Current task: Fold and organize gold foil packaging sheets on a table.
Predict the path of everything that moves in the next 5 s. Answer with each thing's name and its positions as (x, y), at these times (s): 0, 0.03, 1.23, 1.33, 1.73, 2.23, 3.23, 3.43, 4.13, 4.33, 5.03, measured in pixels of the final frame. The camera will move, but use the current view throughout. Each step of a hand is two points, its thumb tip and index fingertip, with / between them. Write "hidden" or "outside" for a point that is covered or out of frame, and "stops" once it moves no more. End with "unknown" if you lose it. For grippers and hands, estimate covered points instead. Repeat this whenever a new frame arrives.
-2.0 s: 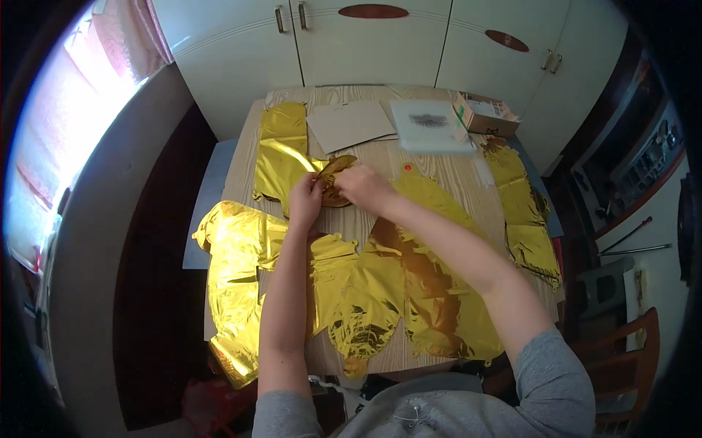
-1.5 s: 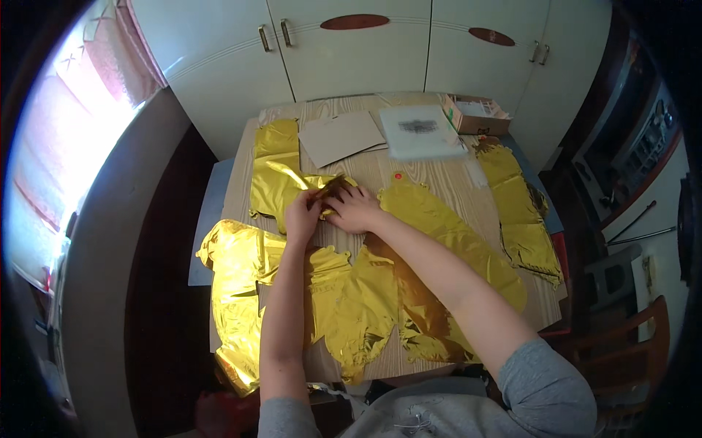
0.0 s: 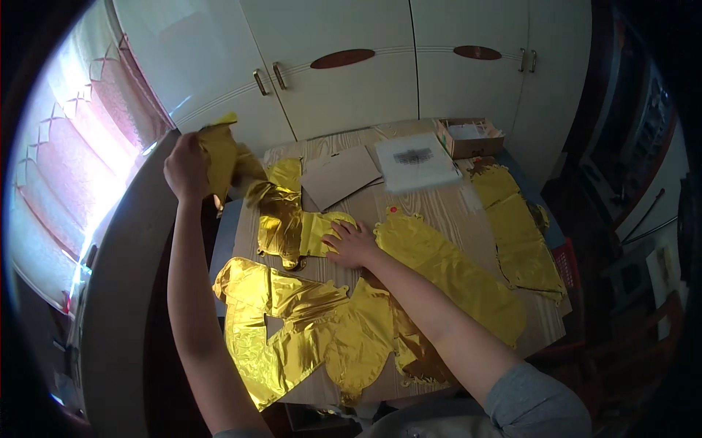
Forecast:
gold foil balloon sheet: (248, 178) (247, 180) (155, 197) (179, 198) (474, 293) (446, 348) (415, 351) (420, 331) (425, 314) (433, 322) (438, 319)
left hand: (189, 135)/(189, 131) (188, 135)/(187, 131) (114, 117)/(115, 111) (146, 113)/(145, 105) (433, 343)/(442, 327) (475, 410)/(486, 393) (466, 421)/(477, 405) (470, 407)/(484, 391) (490, 383)/(494, 355) (435, 307)/(429, 274) unknown

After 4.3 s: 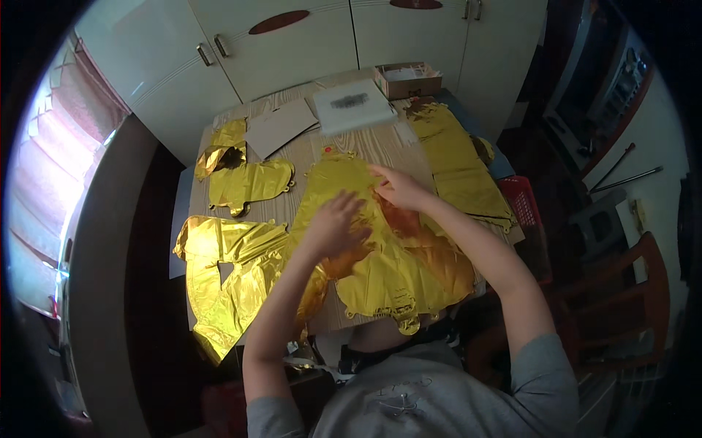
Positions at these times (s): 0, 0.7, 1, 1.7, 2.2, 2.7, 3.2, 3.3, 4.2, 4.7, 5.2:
right hand: (379, 191)/(371, 168) (405, 218)/(398, 209) (407, 219)/(400, 207) (408, 219)/(401, 204) (397, 203)/(400, 185) (397, 200)/(409, 195) (404, 205)/(408, 181) (404, 201)/(409, 182) (405, 178)/(395, 192) (393, 223)/(386, 212) (390, 233)/(378, 197)

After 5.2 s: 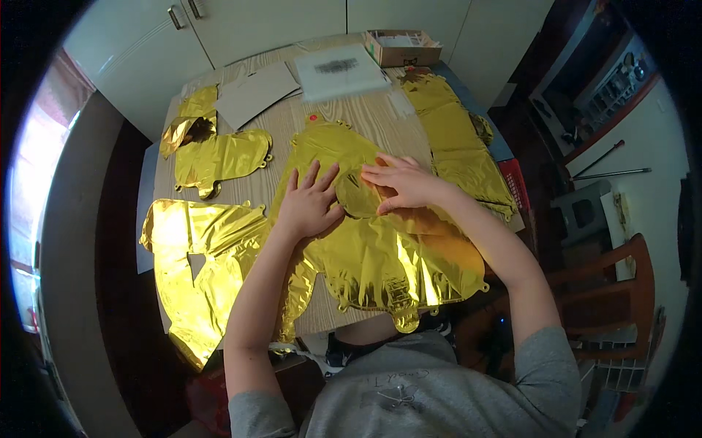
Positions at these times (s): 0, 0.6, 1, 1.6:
left hand: (340, 206)/(339, 182) (338, 197)/(335, 170) (373, 222)/(376, 205) (366, 210)/(365, 171)

